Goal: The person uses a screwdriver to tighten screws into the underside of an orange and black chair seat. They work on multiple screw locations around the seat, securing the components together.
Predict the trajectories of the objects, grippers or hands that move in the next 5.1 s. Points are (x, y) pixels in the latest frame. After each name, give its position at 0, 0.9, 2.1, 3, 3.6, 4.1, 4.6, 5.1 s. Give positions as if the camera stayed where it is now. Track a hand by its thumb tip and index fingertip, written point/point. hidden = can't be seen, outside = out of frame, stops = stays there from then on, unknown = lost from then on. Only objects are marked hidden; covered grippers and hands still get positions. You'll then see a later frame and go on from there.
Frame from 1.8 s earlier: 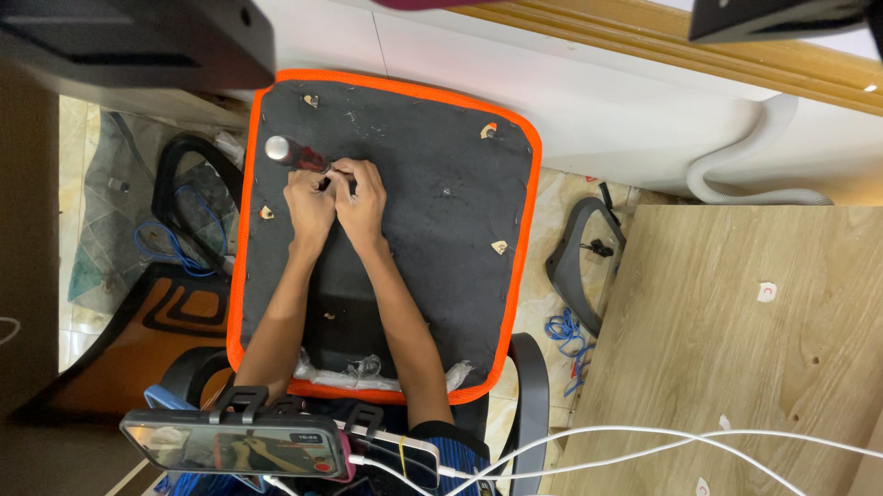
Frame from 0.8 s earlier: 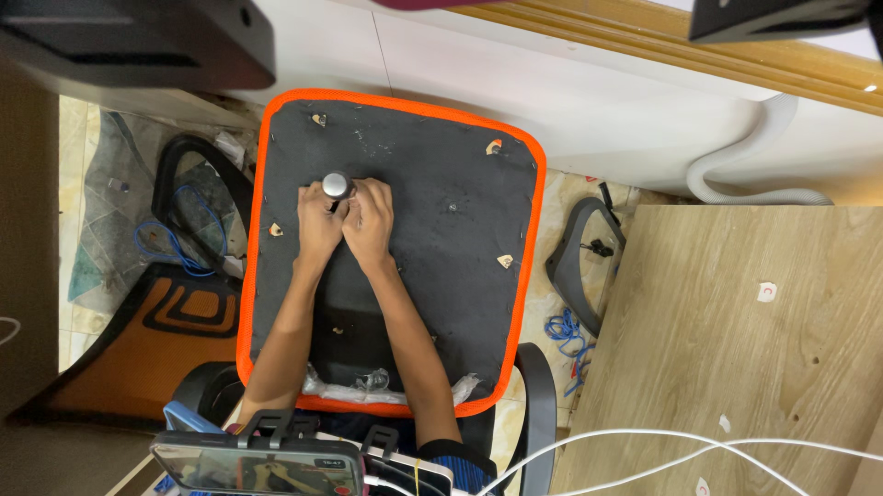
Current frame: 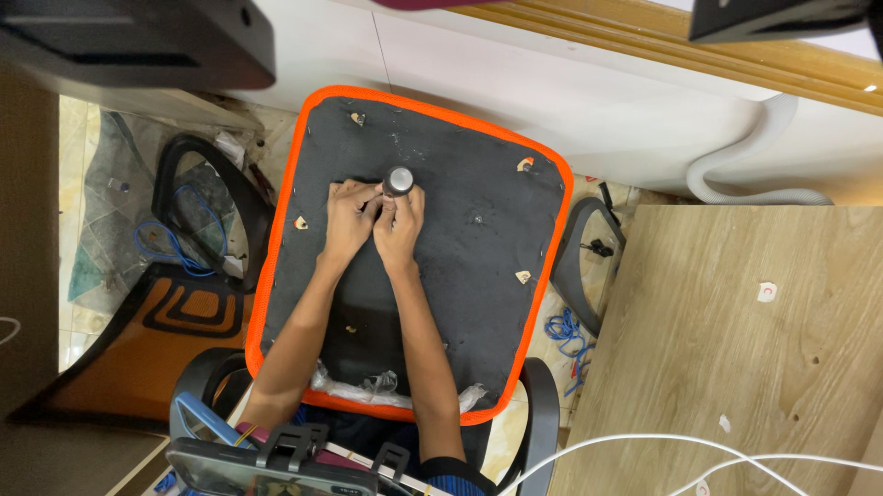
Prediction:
red and black screwdriver: (395, 186) (372, 185) (401, 176) (358, 190) (379, 191) (369, 187) (383, 179) (392, 176)

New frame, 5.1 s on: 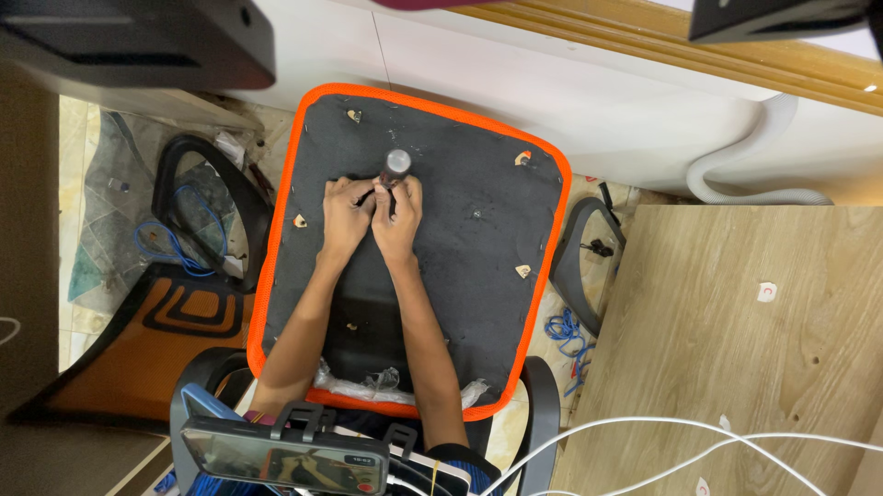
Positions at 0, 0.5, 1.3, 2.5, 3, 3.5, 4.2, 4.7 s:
red and black screwdriver: (390, 174) (396, 187) (393, 170) (386, 170) (348, 180) (346, 191) (358, 195) (358, 195)
small dark screw: hidden hidden hidden (371, 192) (323, 207) (327, 204) (302, 208) (285, 211)
left hand: (377, 192)/(380, 179) (379, 199)/(388, 184) (387, 191)/(380, 182) (367, 190)/(368, 180) (314, 203)/(324, 196) (328, 208)/(330, 195) (330, 222)/(335, 201) (281, 214)/(284, 203)
right hand: (380, 186)/(379, 180) (391, 190)/(382, 182) (383, 185)/(378, 181) (393, 196)/(390, 193) (381, 208)/(382, 195) (348, 226)/(340, 202) (344, 227)/(334, 212) (316, 240)/(311, 226)

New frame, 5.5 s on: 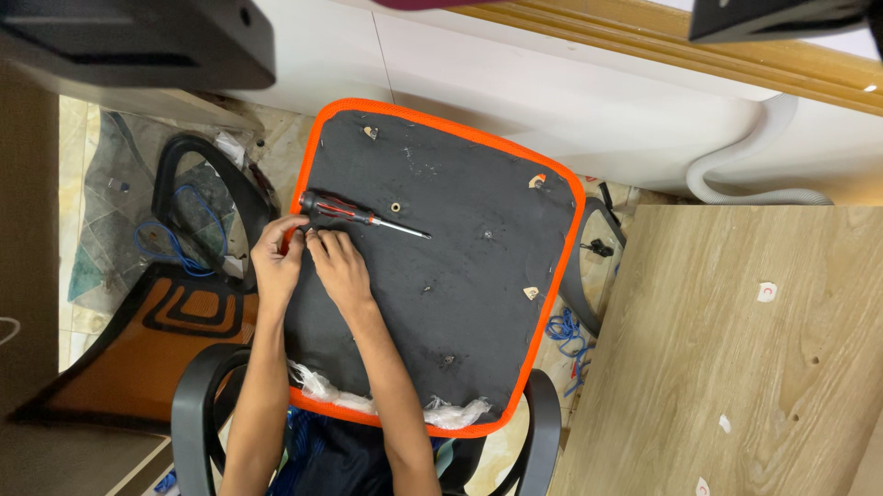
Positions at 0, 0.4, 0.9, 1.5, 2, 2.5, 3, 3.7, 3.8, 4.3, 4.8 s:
left hand: (298, 234)/(304, 220) (297, 249)/(303, 228) (306, 249)/(304, 236) (299, 248)/(307, 233) (296, 250)/(301, 229) (291, 245)/(298, 227) (287, 248)/(298, 228) (289, 242)/(296, 229) (290, 242)/(294, 228) (295, 243)/(299, 229) (302, 242)/(301, 227)

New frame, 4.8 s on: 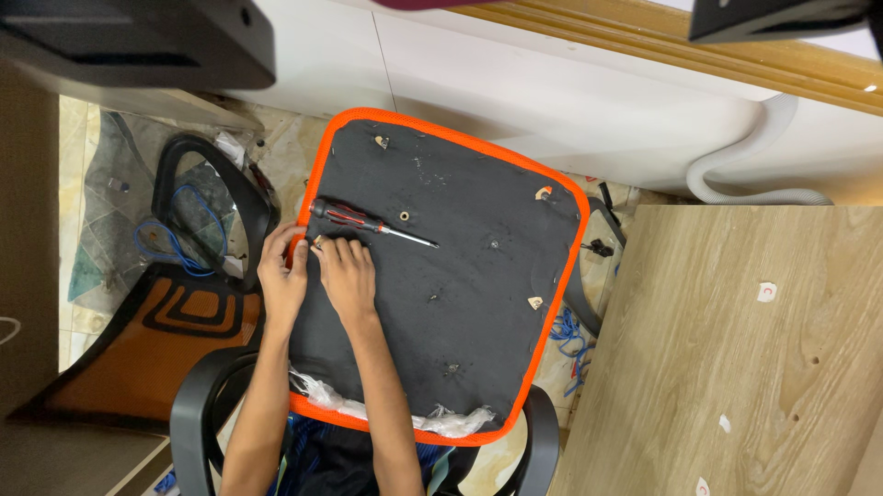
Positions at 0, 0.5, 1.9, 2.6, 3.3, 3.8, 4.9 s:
orange and black chair seat: (426, 277) (444, 282) (447, 288) (453, 290) (458, 304) stops
red and black screwdriver: (370, 223) (370, 223) (400, 228) (443, 245) (362, 261) (387, 277) (362, 292)
small dark screw: (313, 241) hidden (347, 241) (356, 244) hidden hidden hidden
left hand: (302, 243)/(301, 228) (331, 237)/(333, 224) (353, 244)/(350, 236) (337, 241)/(350, 233) (343, 269)/(343, 256) (354, 272)/(358, 253) (358, 266)/(355, 254)
right hand: (314, 248)/(319, 238) (339, 246)/(346, 232) (424, 252)/(437, 231) (408, 251)/(402, 250) (359, 261)/(352, 256) (371, 266)/(363, 263) (353, 269)/(360, 263)

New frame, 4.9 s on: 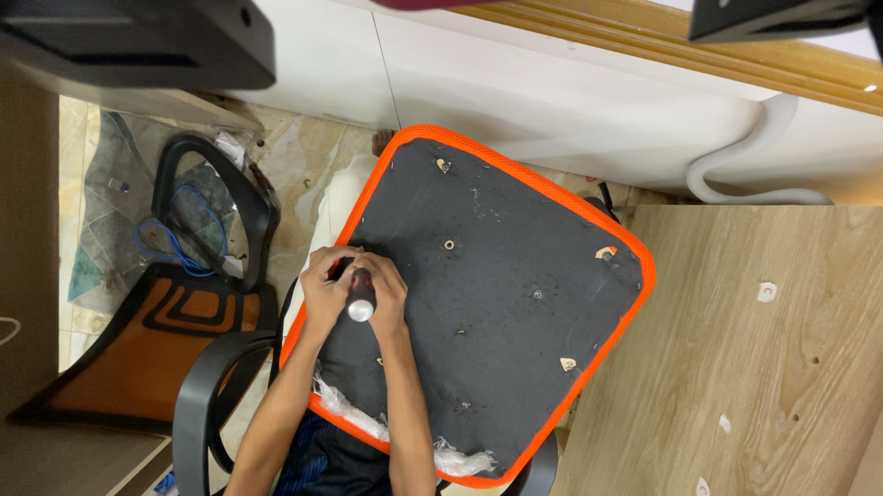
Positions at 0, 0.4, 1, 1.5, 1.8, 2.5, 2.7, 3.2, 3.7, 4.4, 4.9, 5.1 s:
red and black screwdriver: (362, 289) (372, 289) (378, 284) (352, 288) (347, 272) (333, 275) (344, 276) (338, 268) (361, 280) (344, 275) (346, 272) (361, 279)
left hand: (358, 264)/(354, 251) (361, 264)/(356, 251) (354, 263)/(355, 241) (362, 271)/(360, 242) (359, 262)/(355, 246) (362, 263)/(368, 249) (368, 263)/(367, 251) (363, 264)/(369, 253) (374, 270)/(376, 256) (362, 266)/(365, 253) stops
right hand: (353, 266)/(360, 260) (367, 264)/(366, 260) (364, 264)/(363, 259) (354, 264)/(358, 261) (364, 259)/(361, 250) (362, 259)/(357, 252) (364, 257)/(365, 251) (362, 257)/(361, 249) (371, 260)/(364, 253) (363, 258)/(363, 250) stops

